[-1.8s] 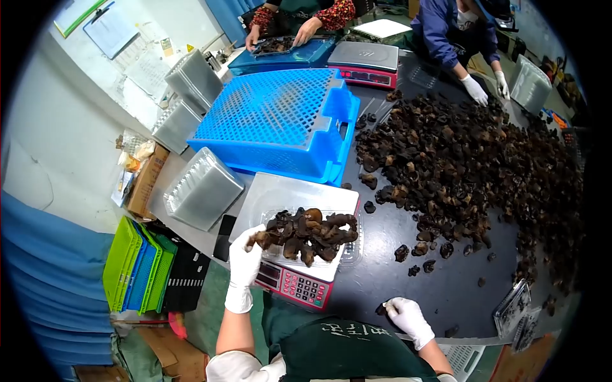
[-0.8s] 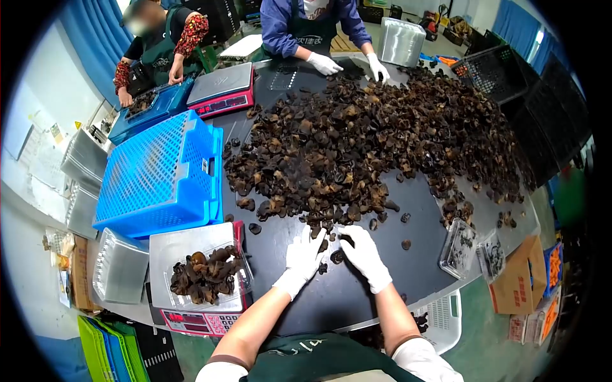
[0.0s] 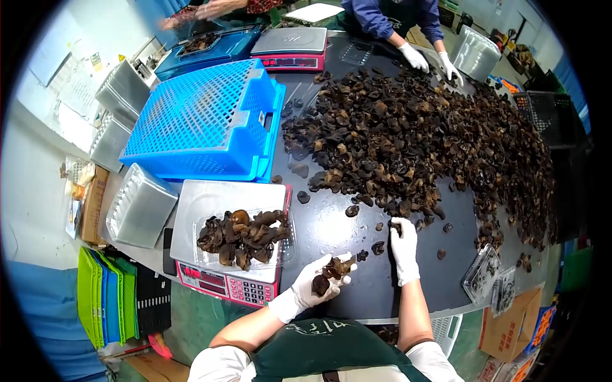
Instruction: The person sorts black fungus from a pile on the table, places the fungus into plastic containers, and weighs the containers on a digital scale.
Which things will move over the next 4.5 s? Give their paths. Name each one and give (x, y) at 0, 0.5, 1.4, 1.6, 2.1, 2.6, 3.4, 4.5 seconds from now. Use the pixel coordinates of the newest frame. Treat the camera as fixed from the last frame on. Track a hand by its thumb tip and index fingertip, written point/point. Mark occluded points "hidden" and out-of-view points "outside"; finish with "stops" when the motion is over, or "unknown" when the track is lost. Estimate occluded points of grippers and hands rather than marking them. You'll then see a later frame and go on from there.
handful of black fungus: (332, 272) (269, 258) hidden hidden hidden hidden hidden hidden
small clump of black fungus: (395, 227) (333, 243) hidden hidden hidden hidden hidden hidden
left hand: (327, 254)/(348, 255) (258, 258)/(269, 251) (165, 251)/(174, 244) (144, 262)/(149, 249) (179, 256)/(172, 245) (246, 261)/(219, 220) (160, 254)/(150, 243) (186, 263)/(178, 251)
right hand: (393, 229)/(395, 220) (327, 250)/(327, 237) (282, 188)/(280, 183) (304, 199)/(301, 190) (313, 212)/(313, 194) (235, 236)/(228, 228) (340, 228)/(342, 206) (328, 223)/(328, 213)

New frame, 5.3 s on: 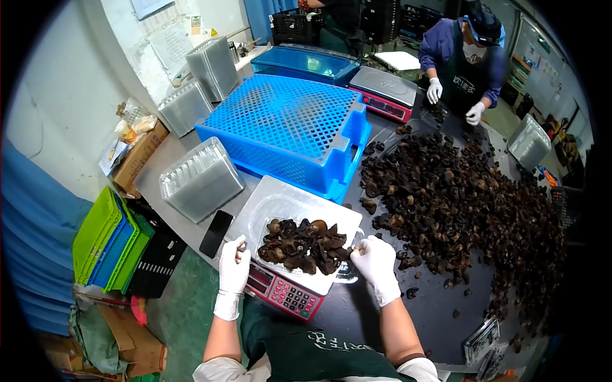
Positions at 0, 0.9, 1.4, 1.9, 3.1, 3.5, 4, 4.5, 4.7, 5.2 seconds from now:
clear plastic container of black fungus: (306, 247) (306, 247) (306, 247) (309, 242) (299, 107) (320, 55) stops
left hand: (246, 253)/(243, 239) (258, 256)/(258, 247) (232, 312)/(233, 312) (251, 250)/(260, 241) (268, 163)/(273, 162) (351, 224)/(356, 215) (199, 181)/(196, 173) (191, 177)/(190, 179) (184, 165)/(183, 167) (269, 262)/(276, 252)
right hand: (356, 251)/(359, 251) (372, 263)/(368, 265) (377, 271)/(371, 271) (356, 259)/(352, 251) (318, 131)/(331, 119) (359, 232)/(352, 222) (377, 344)/(374, 345) (363, 329)/(357, 326) (359, 334)/(354, 331) (408, 306)/(412, 298)

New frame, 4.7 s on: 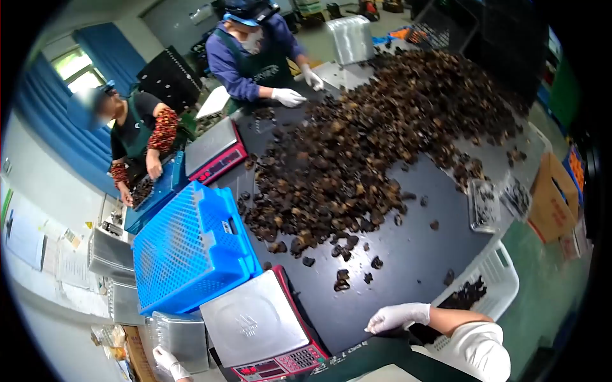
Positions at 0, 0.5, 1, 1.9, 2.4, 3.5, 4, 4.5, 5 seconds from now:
handful of black fungus: hidden hidden hidden (382, 243) (410, 255) (301, 323) (238, 333) (244, 337) (244, 337)
left hand: (159, 345)/(161, 347) (254, 357)/(248, 350) (354, 282)/(343, 269) (338, 244)/(333, 239) (362, 237)/(360, 231) (296, 313)/(295, 308) (246, 334)/(225, 321) (338, 299)/(345, 296) (338, 282)/(339, 269)
right hand: (371, 332)/(368, 332) (380, 279)/(376, 271) (379, 267)/(374, 264) (384, 233)/(381, 222) (413, 244)/(403, 241) (352, 279)/(349, 257) (362, 244)/(354, 238) (346, 291)/(341, 278) (371, 266)/(371, 266)

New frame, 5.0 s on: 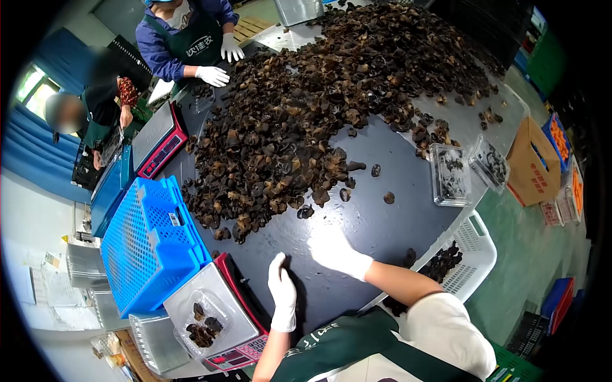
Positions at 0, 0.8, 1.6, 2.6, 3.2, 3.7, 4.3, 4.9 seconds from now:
pile of black fungus: (292, 124) (292, 124) (278, 121) (314, 95) (289, 125) (281, 123) (276, 148) (271, 135)
left hand: (282, 269)/(282, 255) (354, 240)/(361, 224) (232, 230)/(223, 223) (237, 231)/(228, 223) (238, 232)/(229, 224) (236, 232)/(224, 226) (237, 232)/(226, 226) (239, 235)/(231, 227)
right hand: (316, 249)/(318, 248) (409, 246)/(407, 241) (331, 169)/(336, 152) (403, 107)/(415, 102) (300, 107)/(301, 100) (275, 181)/(270, 167) (347, 104)/(347, 96) (271, 185)/(264, 167)

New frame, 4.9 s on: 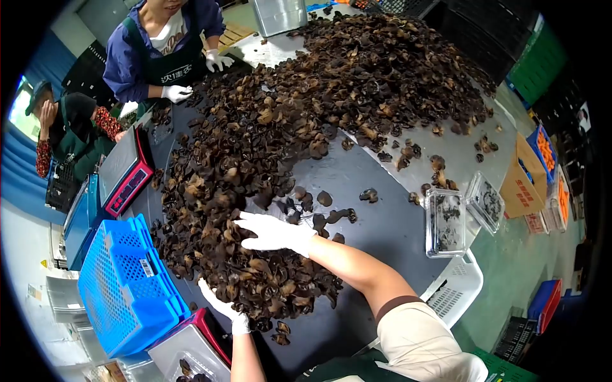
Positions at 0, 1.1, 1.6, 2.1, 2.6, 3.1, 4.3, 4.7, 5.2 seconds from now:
pile of black fungus: (244, 172) (237, 206) (254, 182) (254, 182) (267, 155) (242, 167) (245, 188) (239, 198) (251, 208)
clear plastic tray with fungus scraps: (445, 223) (445, 223) (445, 223) (461, 213) stops
right hand: (246, 244)/(237, 219) (281, 246)/(275, 218) (431, 232)/(433, 206) (404, 187)/(416, 171) (398, 139)/(412, 130) (297, 111)/(302, 108) (255, 177)/(253, 161) (260, 214)/(253, 193) (318, 345)/(304, 336)

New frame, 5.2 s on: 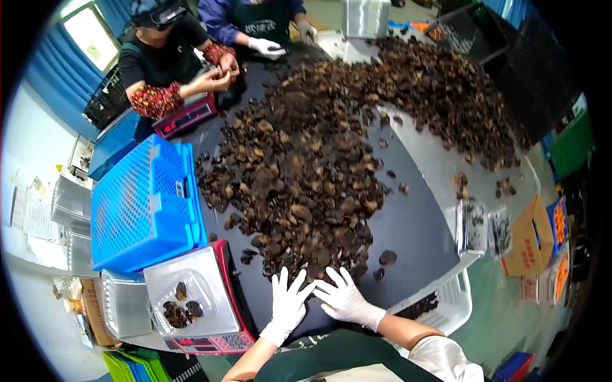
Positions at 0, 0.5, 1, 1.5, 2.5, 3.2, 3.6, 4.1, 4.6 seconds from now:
pile of black fungus: (301, 167) (299, 180) stops
left hand: (301, 299)/(314, 281) (290, 313)/(302, 304) (278, 305)/(281, 294) (299, 303)/(301, 292) (278, 301)/(273, 287) (285, 287)/(284, 277) (278, 288)/(277, 280) (302, 295)/(296, 282) (312, 322)/(308, 303)
right hand: (324, 304)/(316, 289) (353, 294)/(351, 280) (305, 271)/(297, 257) (340, 283)/(338, 263) (335, 275)/(337, 268) (339, 308)/(339, 307) (330, 291)/(328, 287) (364, 313)/(363, 289) (331, 303)/(325, 299)

